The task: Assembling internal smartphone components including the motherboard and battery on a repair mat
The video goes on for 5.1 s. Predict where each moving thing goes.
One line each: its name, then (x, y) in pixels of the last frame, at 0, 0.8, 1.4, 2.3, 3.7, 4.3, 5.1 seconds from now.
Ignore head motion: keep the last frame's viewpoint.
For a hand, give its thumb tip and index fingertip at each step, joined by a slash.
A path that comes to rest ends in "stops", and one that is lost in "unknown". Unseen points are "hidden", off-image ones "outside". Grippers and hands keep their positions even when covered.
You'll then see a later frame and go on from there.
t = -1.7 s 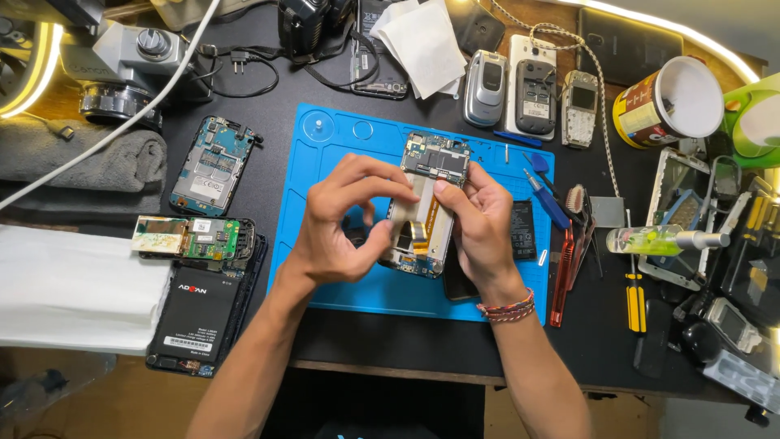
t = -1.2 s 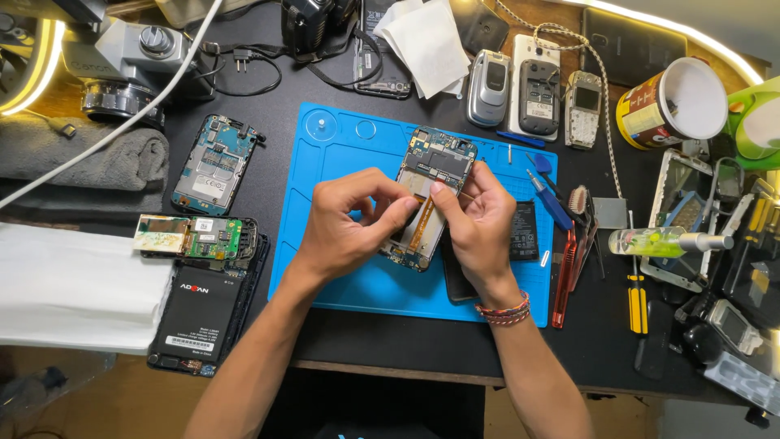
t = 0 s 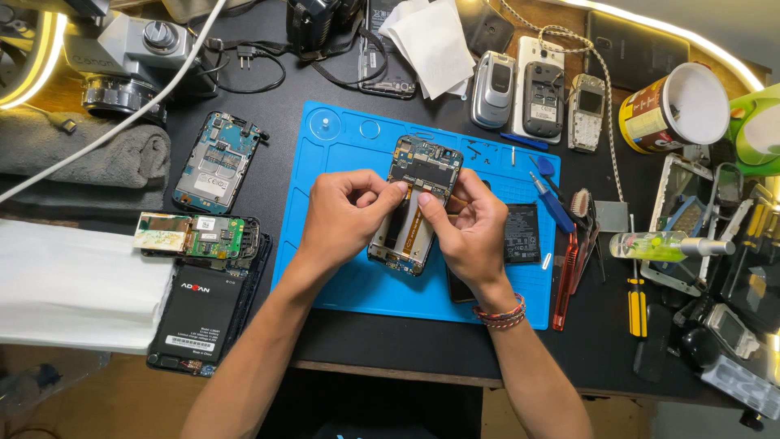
opened smartphone chassis with motherboard and orange flex cable: (414, 205) (413, 204) (415, 203) (414, 208) (401, 214) stops
left hand: (400, 189)/(395, 206) (404, 185)/(397, 200) (413, 184)/(396, 200) (406, 182)/(398, 158) (395, 198)/(398, 168) stops
right hand: (421, 193)/(426, 172) (419, 194)/(425, 169) (420, 192)/(426, 168) (417, 190)/(424, 170) (410, 203)/(412, 181) stops

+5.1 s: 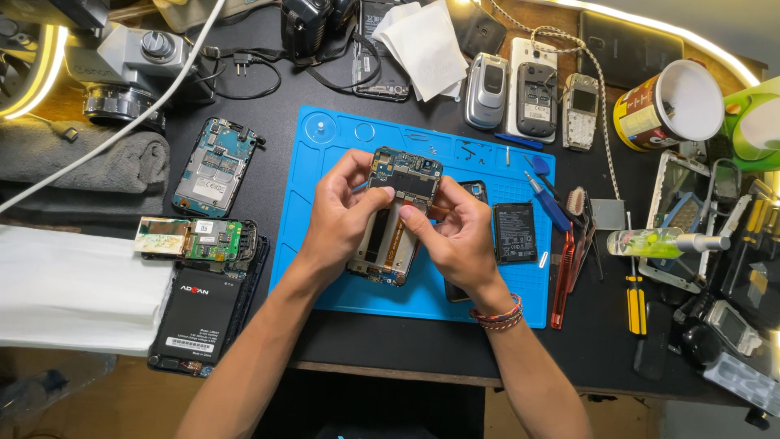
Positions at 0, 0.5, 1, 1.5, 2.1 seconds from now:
right hand: (402, 203)/(404, 187) (403, 204)/(406, 187) (404, 200)/(407, 175) (442, 187)/(422, 171) (438, 197)/(423, 173)

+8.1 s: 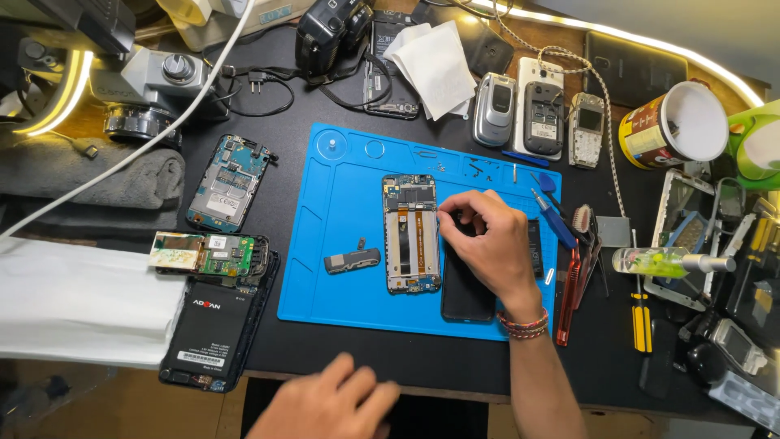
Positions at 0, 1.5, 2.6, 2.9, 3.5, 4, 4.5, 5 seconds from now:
opened smartphone chassis with motherboard and orange flex cable: (412, 234) (419, 245) (432, 256) stops
left hand: (387, 409)/(385, 392) (428, 226)/(415, 183) (438, 226)/(437, 174) (435, 226)/(436, 178) (435, 224)/(436, 178) (438, 231)/(439, 183) (440, 236)/(441, 191) (441, 242)/(445, 199)
right hand: (443, 215)/(441, 216) (444, 221)/(447, 215) (464, 230)/(475, 222) (464, 229)/(474, 221) (459, 229)/(474, 220) (463, 230)/(475, 226) (459, 237)/(463, 218) (457, 236)/(463, 232)

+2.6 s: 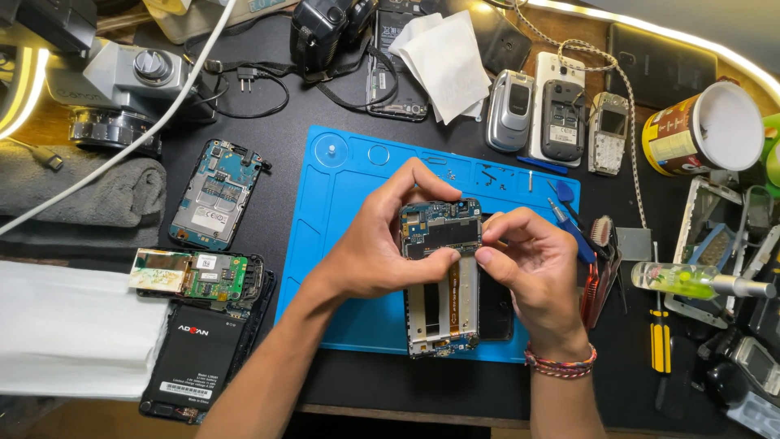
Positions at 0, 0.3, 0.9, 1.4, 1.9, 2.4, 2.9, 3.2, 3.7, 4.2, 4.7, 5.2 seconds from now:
left hand: (450, 249)/(449, 190) (446, 250)/(448, 194) (447, 247)/(448, 194) (450, 255)/(451, 201) (452, 262)/(455, 212) (453, 268)/(459, 221) (447, 264)/(449, 210) (446, 259)/(448, 208) (455, 265)/(460, 218) (449, 260)/(453, 210) (453, 265)/(462, 215) (448, 263)/(454, 213)
right hand: (477, 249)/(489, 241) (477, 248)/(488, 239) (471, 249)/(488, 238) (475, 249)/(489, 244) (471, 258)/(476, 234) (470, 258)/(476, 253) (470, 265)/(471, 244) (471, 253)/(471, 235) (470, 255)/(474, 246) stops

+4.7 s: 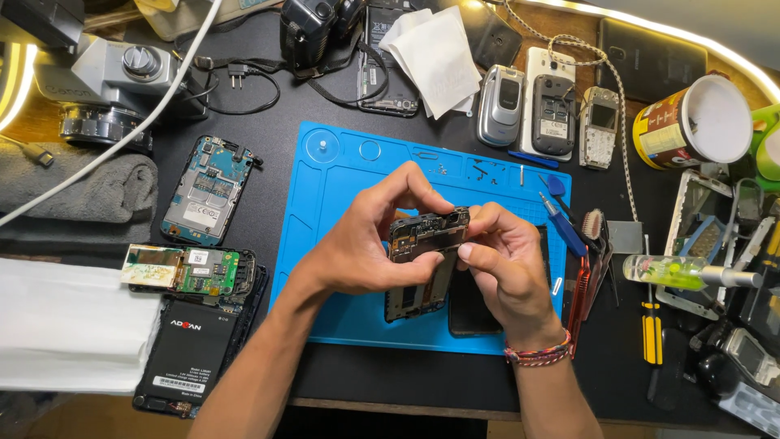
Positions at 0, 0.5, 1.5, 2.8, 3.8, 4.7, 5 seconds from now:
left hand: (441, 256)/(449, 207) (435, 254)/(441, 205) (433, 255)/(435, 205) (442, 243)/(442, 190) (437, 240)/(434, 187) stops
right hand: (460, 248)/(467, 240) (461, 248)/(466, 243) (461, 250)/(463, 243) (463, 232)/(463, 231) (459, 226)/(451, 221) (454, 228)/(451, 221) (459, 223)/(451, 218)

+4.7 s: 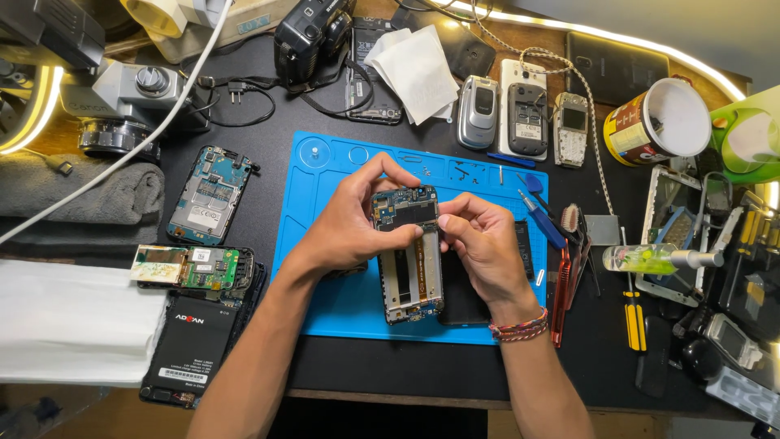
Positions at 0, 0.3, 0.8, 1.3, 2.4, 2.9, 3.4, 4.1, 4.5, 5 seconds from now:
opened smartphone chassis with motherboard and orange flex cable: (408, 254) (409, 254) (411, 254) (412, 251) (428, 241) (429, 240) (441, 233) (451, 222) stops
left hand: (417, 231)/(416, 185) (418, 230)/(415, 184) (419, 228)/(417, 181) (419, 225)/(419, 177) (422, 217)/(421, 169) (422, 219)/(417, 171) (426, 222)/(428, 171) (407, 198)/(419, 192) (406, 191)/(414, 187) (412, 197)/(425, 190)
right hand: (436, 220)/(433, 214) (439, 215)/(433, 211) (436, 214)/(433, 207) (438, 213)/(435, 205) (446, 206)/(448, 187) (441, 207)/(445, 185) (437, 207)/(450, 170) (449, 198)/(470, 166) (458, 196)/(476, 165) (452, 198)/(468, 168)

